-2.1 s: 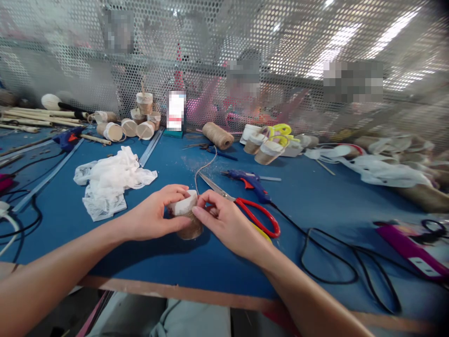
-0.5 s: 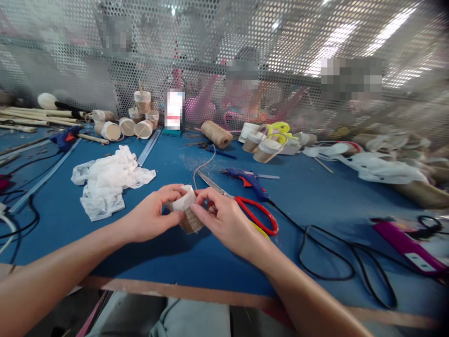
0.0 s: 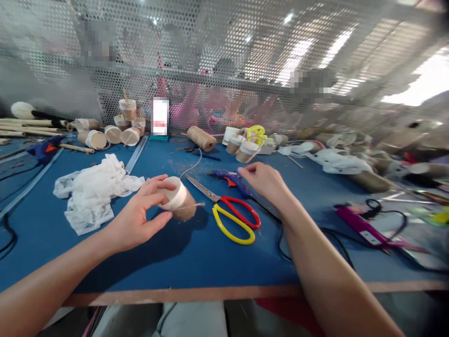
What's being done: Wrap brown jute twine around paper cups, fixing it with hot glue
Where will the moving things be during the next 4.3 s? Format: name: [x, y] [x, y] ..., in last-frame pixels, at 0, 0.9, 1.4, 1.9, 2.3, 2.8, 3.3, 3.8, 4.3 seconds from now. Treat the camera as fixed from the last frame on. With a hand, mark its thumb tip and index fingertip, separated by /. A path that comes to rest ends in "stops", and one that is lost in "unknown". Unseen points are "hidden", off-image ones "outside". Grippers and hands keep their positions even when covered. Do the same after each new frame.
twine-wrapped paper cup: [179, 199] [177, 188] [173, 189] stops
blue hot glue gun: [234, 180] [242, 162] [227, 192] [223, 197] [223, 199] [218, 204] [222, 202] stops
left hand: [170, 212]/[171, 215] [167, 200]/[170, 202] stops
right hand: [238, 171]/[242, 175] [225, 174]/[227, 176] [208, 202]/[213, 210] [209, 209]/[206, 207] [207, 203]/[208, 208] [210, 205]/[209, 216] [211, 201]/[211, 210] stops

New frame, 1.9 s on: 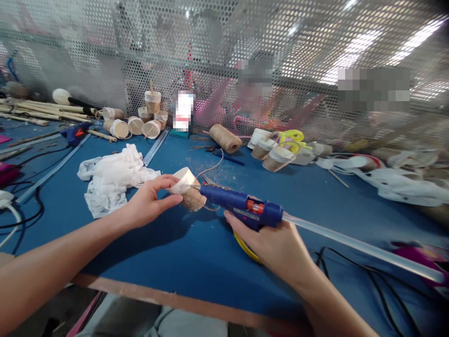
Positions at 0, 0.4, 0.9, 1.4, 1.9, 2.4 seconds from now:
blue hot glue gun: [247, 207] [248, 210] [241, 214] [245, 212] [249, 212] [245, 214]
right hand: [229, 218]/[225, 215] [228, 211]/[227, 217] [231, 214]/[228, 226] [233, 210]/[231, 219] stops

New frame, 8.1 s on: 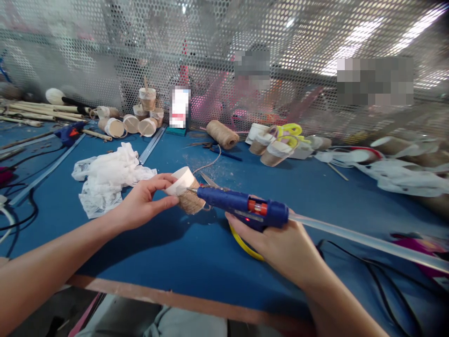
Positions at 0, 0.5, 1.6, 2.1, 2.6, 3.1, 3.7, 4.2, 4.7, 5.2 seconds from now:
blue hot glue gun: [248, 205] [246, 207] [242, 213] [238, 213] [243, 210] [249, 202] [236, 213] [246, 205] [256, 184] [262, 173]

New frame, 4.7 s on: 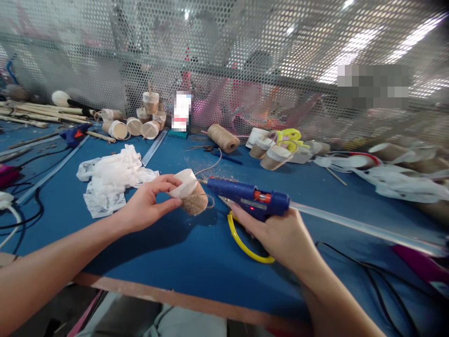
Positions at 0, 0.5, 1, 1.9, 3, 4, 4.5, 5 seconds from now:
twine-wrapped paper cup: [190, 192] [186, 187] [186, 188] [194, 206] [197, 215] [189, 212] [189, 213] [188, 216]
blue hot glue gun: [257, 187] [263, 176] [252, 179] [254, 188] stops
left hand: [181, 200]/[182, 202] [178, 195]/[178, 197] [178, 196]/[178, 198] [184, 212]/[185, 213] [187, 218]/[190, 219] stops

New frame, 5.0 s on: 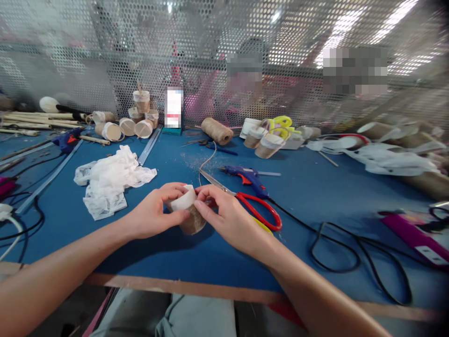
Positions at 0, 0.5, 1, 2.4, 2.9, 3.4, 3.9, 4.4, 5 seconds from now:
twine-wrapped paper cup: [188, 210] [187, 210] [184, 209] [190, 196] [187, 204] [188, 207] [187, 196] [185, 178] [190, 177]
left hand: [188, 213]/[189, 211] [188, 201]/[193, 209] [178, 178]/[179, 183] [172, 163]/[171, 178] [189, 214]/[187, 207] [189, 213]/[189, 211] [184, 198]/[184, 205] [176, 190]/[179, 188] [177, 195]/[181, 197]
right hand: [197, 201]/[201, 208] [197, 201]/[201, 208] [195, 199]/[199, 203] [198, 183]/[203, 189] [194, 196]/[196, 202] [194, 197]/[200, 205] [198, 198]/[200, 204] [242, 169]/[241, 175] [246, 183]/[248, 180]

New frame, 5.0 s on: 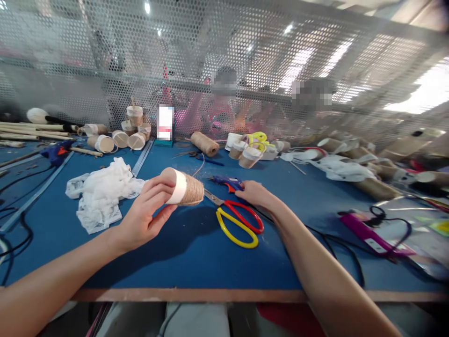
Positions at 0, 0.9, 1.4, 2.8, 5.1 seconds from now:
twine-wrapped paper cup: [184, 188] [178, 192] [176, 194] [177, 196] [182, 197]
blue hot glue gun: [232, 184] [223, 187] [222, 202] [223, 207] [235, 201]
right hand: [232, 192]/[234, 188] [211, 204]/[214, 206] [208, 213]/[217, 217] [212, 217]/[216, 216] [219, 210]/[217, 206]

